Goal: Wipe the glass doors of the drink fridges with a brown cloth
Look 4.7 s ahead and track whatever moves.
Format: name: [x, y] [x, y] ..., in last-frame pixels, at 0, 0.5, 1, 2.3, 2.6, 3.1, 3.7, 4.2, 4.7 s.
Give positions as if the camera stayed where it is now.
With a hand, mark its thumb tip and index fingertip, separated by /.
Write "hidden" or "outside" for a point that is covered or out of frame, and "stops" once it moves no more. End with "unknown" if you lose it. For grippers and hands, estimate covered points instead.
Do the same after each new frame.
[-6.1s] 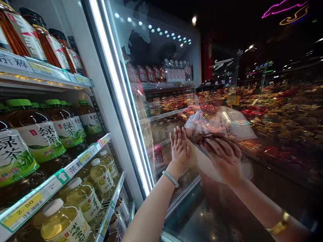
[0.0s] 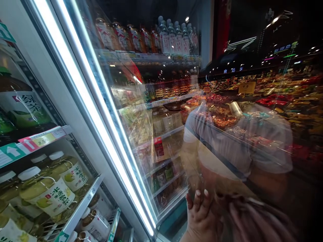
brown cloth: hidden hidden hidden [173, 189] [177, 191] [164, 197] [178, 211] outside outside
glass door of the white tea fridge: [222, 141] [222, 141] [222, 141] [222, 141] [222, 141] [222, 141] [222, 141] [222, 141] [284, 160]
left hand: [219, 210]/[218, 196] [195, 201]/[195, 190] [182, 199]/[182, 186] [161, 192]/[156, 179] [162, 198]/[157, 185] [158, 205]/[153, 189] [180, 224]/[171, 205] outside/[240, 228] outside

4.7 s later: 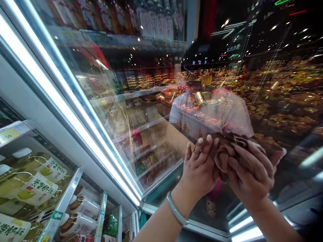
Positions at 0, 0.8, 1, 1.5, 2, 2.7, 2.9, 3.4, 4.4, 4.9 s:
brown cloth: [235, 149] [270, 141] [282, 127] [297, 116] [289, 115] outside [284, 133] [269, 128] [245, 149] [299, 152]
glass door of the white tea fridge: [202, 124] [195, 122] [192, 123] [193, 123] [194, 123] [194, 121] [193, 122] [192, 123] [189, 126] [189, 126]
left hand: [213, 164]/[215, 144] [239, 148]/[254, 127] [235, 136]/[257, 109] [270, 144]/[284, 107] [257, 138]/[258, 105] [237, 131]/[243, 101] [233, 130]/[238, 103] [233, 137]/[231, 110] [231, 156]/[217, 123] [260, 168]/[240, 136]
right hand: [223, 161]/[221, 163] [239, 163]/[242, 158] [251, 141]/[256, 138] [261, 132]/[261, 128] [264, 130]/[273, 126] [283, 123]/[309, 109] [258, 137]/[268, 131] [241, 138]/[245, 133] [229, 153]/[228, 152] [280, 165]/[281, 161]

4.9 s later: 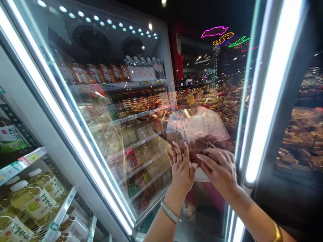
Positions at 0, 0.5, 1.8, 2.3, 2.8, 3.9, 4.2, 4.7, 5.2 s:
brown cloth: [209, 151] [315, 146] hidden hidden hidden hidden hidden hidden hidden
glass door of the white tea fridge: [174, 141] [164, 139] [136, 152] [114, 205] outside outside outside stops
left hand: [196, 164]/[185, 145] [297, 171]/[275, 142] unknown
right hand: [204, 160]/[201, 157] [298, 152]/[308, 144] unknown

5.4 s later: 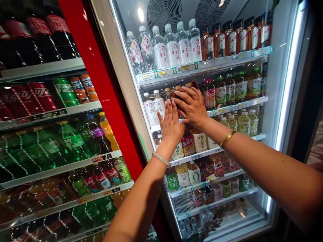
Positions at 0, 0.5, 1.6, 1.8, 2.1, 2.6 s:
brown cloth: [186, 95] [202, 123] [219, 109] [232, 121] [233, 104] [241, 102]
left hand: [188, 117]/[174, 102] [204, 146]/[191, 127] [227, 127]/[214, 112] [229, 132]/[217, 119] [233, 125]/[222, 113] [233, 120]/[221, 109]
right hand: [176, 108]/[172, 100] [194, 132]/[190, 126] [216, 119]/[214, 112] [224, 126]/[224, 122] [226, 113]/[227, 108] [234, 111]/[237, 106]

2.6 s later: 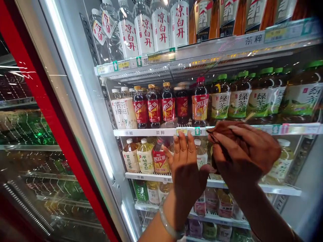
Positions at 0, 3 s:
left hand: [207, 161]/[189, 136] [272, 172]/[270, 148]

